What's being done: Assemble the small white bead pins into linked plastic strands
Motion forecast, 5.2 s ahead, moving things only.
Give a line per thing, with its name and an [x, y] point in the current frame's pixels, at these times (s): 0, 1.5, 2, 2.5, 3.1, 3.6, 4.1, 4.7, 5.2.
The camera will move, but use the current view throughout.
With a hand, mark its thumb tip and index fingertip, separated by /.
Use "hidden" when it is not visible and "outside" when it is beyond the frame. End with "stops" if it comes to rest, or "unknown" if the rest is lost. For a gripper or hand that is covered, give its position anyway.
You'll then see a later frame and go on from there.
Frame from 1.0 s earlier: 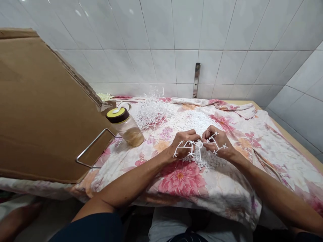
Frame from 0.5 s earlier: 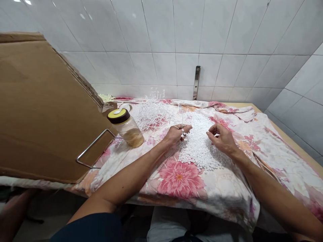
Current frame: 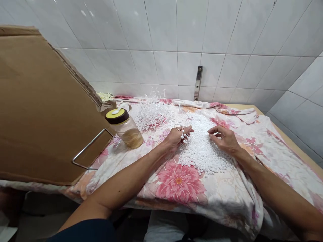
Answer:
white branched plastic strand: [183, 132] [182, 133] [183, 132] [188, 137] [194, 136] [192, 141] [196, 138] [201, 145] [199, 148]
left hand: [194, 126]/[193, 133] [195, 128]/[193, 133] [192, 125]/[191, 131] [196, 127]/[198, 135] [204, 134]/[204, 132] [204, 138]/[198, 141] [207, 144]/[204, 143] [204, 147]/[202, 149] [198, 147]/[198, 150]
right hand: [210, 134]/[211, 132] [232, 125]/[230, 121] [227, 124]/[224, 120] [205, 139]/[202, 133] [202, 142]/[201, 141] [206, 138]/[208, 139] [206, 140]/[207, 140] [206, 146]/[205, 145] [204, 147]/[205, 145]

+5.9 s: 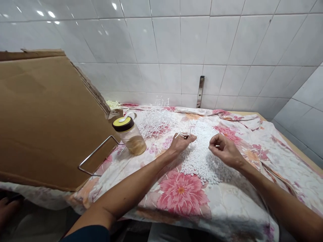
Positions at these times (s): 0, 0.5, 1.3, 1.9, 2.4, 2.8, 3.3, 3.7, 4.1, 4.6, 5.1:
white branched plastic strand: [185, 135] [192, 140] [200, 146] [190, 139] [196, 142] [196, 142] [197, 144] [190, 139] [195, 144] stops
left hand: [198, 137]/[194, 141] [203, 143]/[201, 147] [206, 149]/[201, 153] [203, 140]/[201, 141] [206, 142]/[203, 145] [208, 145]/[205, 148] [206, 143]/[199, 147] [203, 139]/[199, 142] [208, 142]/[204, 145] stops
right hand: [209, 147]/[211, 145] [211, 143]/[210, 140] [207, 151]/[209, 150] [211, 142]/[212, 141] [204, 147]/[207, 144] [207, 147]/[208, 144] [205, 153]/[210, 152] [208, 143]/[211, 142] [203, 146]/[207, 143] stops

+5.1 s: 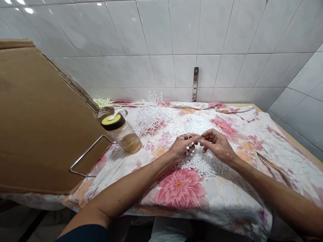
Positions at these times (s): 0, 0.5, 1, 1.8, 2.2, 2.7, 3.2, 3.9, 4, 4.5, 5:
white branched plastic strand: [190, 141] [191, 142] [191, 140] [193, 143] [194, 141] [183, 137] [181, 139] [183, 139] [184, 139] [190, 140] [190, 141]
left hand: [201, 136]/[199, 140] [202, 135]/[201, 140] [204, 140]/[204, 143] [200, 139]/[201, 142] [203, 140]/[199, 143] [191, 127]/[191, 133] [192, 128]/[192, 139] [192, 128]/[192, 138] [192, 127]/[192, 137] [198, 133]/[199, 145] [197, 132]/[198, 146]
right hand: [199, 140]/[202, 138] [199, 142]/[201, 138] [198, 145]/[200, 139] [197, 144]/[200, 138] [201, 145]/[202, 140] [204, 140]/[205, 140] [216, 131]/[215, 131] [220, 126]/[219, 124] [217, 129]/[216, 126] [195, 152]/[190, 149] [194, 151]/[191, 148]

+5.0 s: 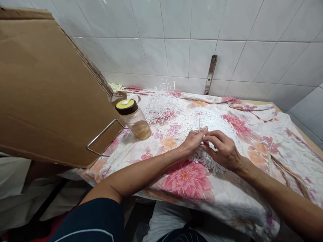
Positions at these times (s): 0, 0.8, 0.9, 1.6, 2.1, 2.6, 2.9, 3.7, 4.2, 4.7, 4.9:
white branched plastic strand: [201, 134] [200, 129] [198, 129] [198, 127] [201, 128] [200, 129] [201, 130] [204, 130] stops
left hand: [210, 126]/[209, 140] [215, 134]/[209, 133] [215, 133]/[210, 133] [215, 131]/[208, 133] [215, 133]/[207, 139] [213, 132]/[208, 135] [214, 134]/[208, 138] [215, 136]/[205, 140] stops
right hand: [204, 145]/[202, 141] [217, 132]/[217, 134] [217, 132]/[216, 134] [216, 132]/[216, 135] [218, 132]/[217, 135] [215, 135]/[214, 138] [215, 135]/[215, 137] [215, 131]/[212, 135] [212, 136]/[214, 139] [212, 139]/[211, 138] [215, 138]/[214, 139]

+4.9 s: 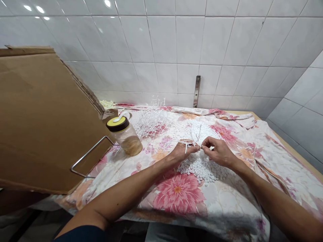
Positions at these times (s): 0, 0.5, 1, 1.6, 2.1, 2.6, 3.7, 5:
white branched plastic strand: [193, 143] [193, 144] [195, 146] [194, 148] [184, 140] [188, 143] [182, 139] [184, 142]
left hand: [203, 147]/[194, 151] [205, 147]/[195, 151] [206, 150]/[194, 154] [206, 151]/[196, 153] [198, 140]/[195, 143] [200, 143]/[199, 146] [193, 134]/[193, 140] [190, 134]/[195, 142]
right hand: [204, 148]/[203, 149] [213, 138]/[212, 139] [201, 148]/[201, 150] [204, 147]/[204, 149] [210, 140]/[210, 139] [198, 145]/[200, 151] [213, 136]/[214, 138] [216, 139]/[217, 137]

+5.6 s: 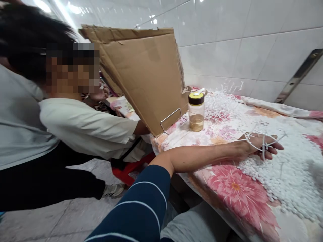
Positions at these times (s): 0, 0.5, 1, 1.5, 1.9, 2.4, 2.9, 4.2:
white branched plastic strand: [262, 143] [257, 143] [250, 135] [253, 136] [261, 136] [276, 142] [275, 141] [268, 142]
left hand: [276, 137]/[280, 150] [273, 135]/[276, 147] [265, 123]/[267, 134] [267, 122]/[268, 134] [270, 126]/[268, 135] [293, 147]/[285, 148] [292, 146]/[277, 152] [291, 146]/[277, 152]

